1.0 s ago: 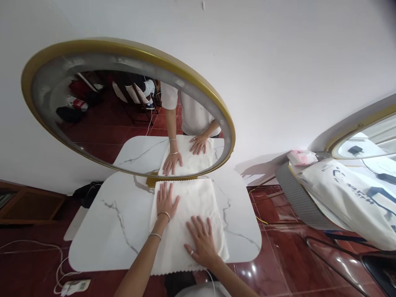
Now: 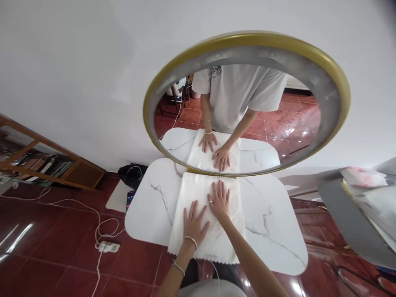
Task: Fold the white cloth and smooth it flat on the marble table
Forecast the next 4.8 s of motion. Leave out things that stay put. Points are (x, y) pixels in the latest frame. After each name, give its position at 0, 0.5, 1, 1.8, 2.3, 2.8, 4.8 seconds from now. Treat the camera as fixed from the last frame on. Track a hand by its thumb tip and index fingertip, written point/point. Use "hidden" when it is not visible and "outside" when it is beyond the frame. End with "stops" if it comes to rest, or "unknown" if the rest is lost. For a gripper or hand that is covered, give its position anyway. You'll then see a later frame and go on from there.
white cloth: (208, 216) (182, 212) (191, 216) (167, 201) (169, 190) (166, 198) (161, 206)
left hand: (205, 221)/(206, 206) (179, 216)/(179, 202) (189, 218)/(189, 203) (169, 179)/(169, 169) (168, 170)/(170, 163) (162, 193)/(162, 180) (127, 188)/(128, 194)
right hand: (210, 194)/(214, 182) (185, 192)/(188, 180) (195, 192)/(198, 182) (175, 181)/(179, 171) (178, 169)/(183, 165) (176, 179)/(179, 170) (152, 236)/(152, 217)

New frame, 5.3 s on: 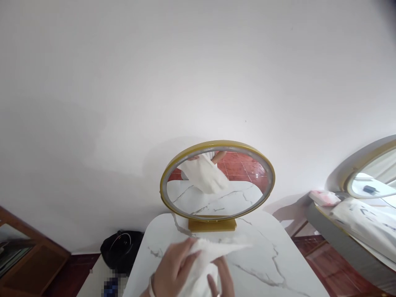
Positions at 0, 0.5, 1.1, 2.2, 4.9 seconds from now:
white cloth: (204, 264) (221, 165) (240, 177) (221, 173) (216, 220)
left hand: (195, 251)/(199, 248) (202, 130)/(206, 130) (254, 151)/(254, 149) (223, 146)/(227, 140) (205, 229)/(210, 228)
right hand: (218, 273)/(225, 248) (234, 155)/(242, 140) (256, 159)/(260, 146) (233, 150)/(240, 140) (218, 213)/(225, 220)

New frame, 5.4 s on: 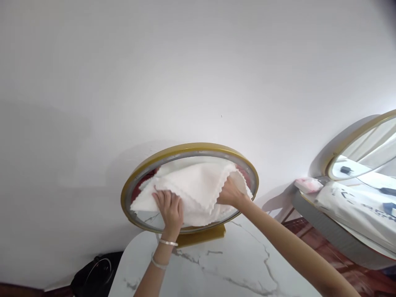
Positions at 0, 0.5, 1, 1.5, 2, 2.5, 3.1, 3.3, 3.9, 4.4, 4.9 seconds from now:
white cloth: (195, 191) (236, 206) (223, 250) (225, 262) (228, 295) outside outside outside (273, 288) (256, 258) (257, 249)
left hand: (178, 199)/(183, 200) (227, 203)/(236, 195) (208, 274)/(221, 261) (202, 262)/(203, 258) (192, 294)/(191, 293) outside outside outside (241, 255)/(235, 238) (236, 228)/(227, 220) (246, 225)/(242, 215)
right hand: (209, 195)/(210, 194) (236, 210)/(239, 200) (243, 259)/(241, 241) (257, 256)/(252, 255) (266, 280)/(267, 281) (274, 284)/(275, 284) outside (374, 284)/(364, 280) (269, 240)/(264, 227) (247, 228)/(246, 216) (247, 223)/(241, 213)

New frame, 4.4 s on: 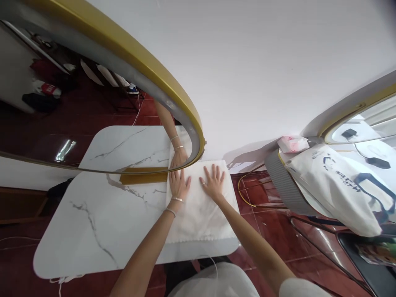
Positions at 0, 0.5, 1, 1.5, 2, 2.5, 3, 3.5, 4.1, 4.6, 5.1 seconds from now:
white cloth: (199, 201) (203, 195) (205, 197) (205, 198) (203, 196) (204, 202) (197, 220) (174, 218) (153, 220) (117, 229) (137, 225)
left hand: (190, 177)/(183, 169) (200, 176)/(201, 166) (201, 181)/(203, 170) (199, 205)/(190, 190) (200, 204)/(191, 189) (197, 215)/(190, 199) (174, 186)/(176, 181) (168, 192)/(164, 180) (156, 231)/(151, 211) (121, 240)/(117, 221) (138, 195)/(133, 183)
right hand: (202, 178)/(205, 167) (202, 174)/(201, 164) (212, 186)/(214, 174) (216, 191)/(217, 179) (215, 201)/(215, 188) (218, 215)/(220, 200) (207, 202)/(212, 189) (176, 196)/(177, 182) (159, 198)/(162, 184) (123, 207)/(126, 191) (147, 201)/(148, 187)

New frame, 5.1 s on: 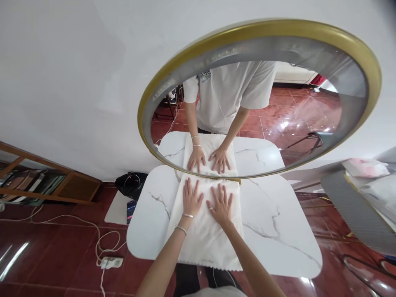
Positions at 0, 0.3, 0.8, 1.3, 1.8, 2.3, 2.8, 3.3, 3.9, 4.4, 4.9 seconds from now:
white cloth: (205, 221) (185, 221) (172, 197) (168, 212) (175, 186) (179, 209) (199, 227) (228, 218) (208, 225) (226, 221) (253, 237)
left hand: (201, 193)/(198, 181) (184, 195)/(180, 183) (171, 175)/(167, 166) (168, 205)/(164, 190) (170, 184)/(168, 174) (175, 216)/(169, 199) (196, 236)/(188, 217) (224, 227)/(219, 208) (205, 232)/(199, 213) (222, 224)/(215, 206) (253, 201)/(251, 201)
right hand: (209, 200)/(213, 187) (191, 201)/(193, 187) (176, 176)/(182, 169) (177, 196)/(181, 183) (182, 180)/(183, 169) (188, 204)/(187, 191) (210, 222)/(207, 208) (241, 216)/(239, 204) (211, 223)/(209, 210) (231, 221)/(229, 207) (247, 234)/(254, 218)

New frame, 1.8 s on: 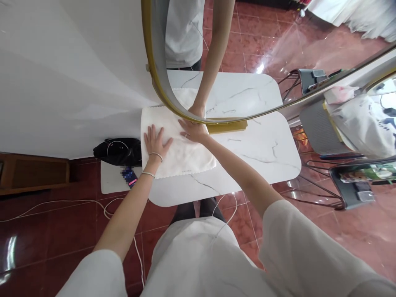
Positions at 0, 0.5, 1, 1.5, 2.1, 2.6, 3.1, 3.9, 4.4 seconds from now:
white cloth: (176, 142) (189, 161) (212, 171) (236, 158) (220, 167) (235, 161) (263, 165) (345, 61) outside
left hand: (171, 140)/(164, 130) (187, 168)/(175, 155) (212, 178)/(200, 166) (234, 165)/(227, 151) (218, 173)/(210, 160) (232, 163)/(223, 151) (267, 135)/(262, 136) outside unknown
right hand: (182, 133)/(180, 121) (198, 155)/(193, 143) (222, 164)/(216, 154) (246, 154)/(243, 145) (222, 165)/(219, 155) (239, 159)/(236, 148) (253, 165)/(260, 151) (384, 42)/(385, 33) outside

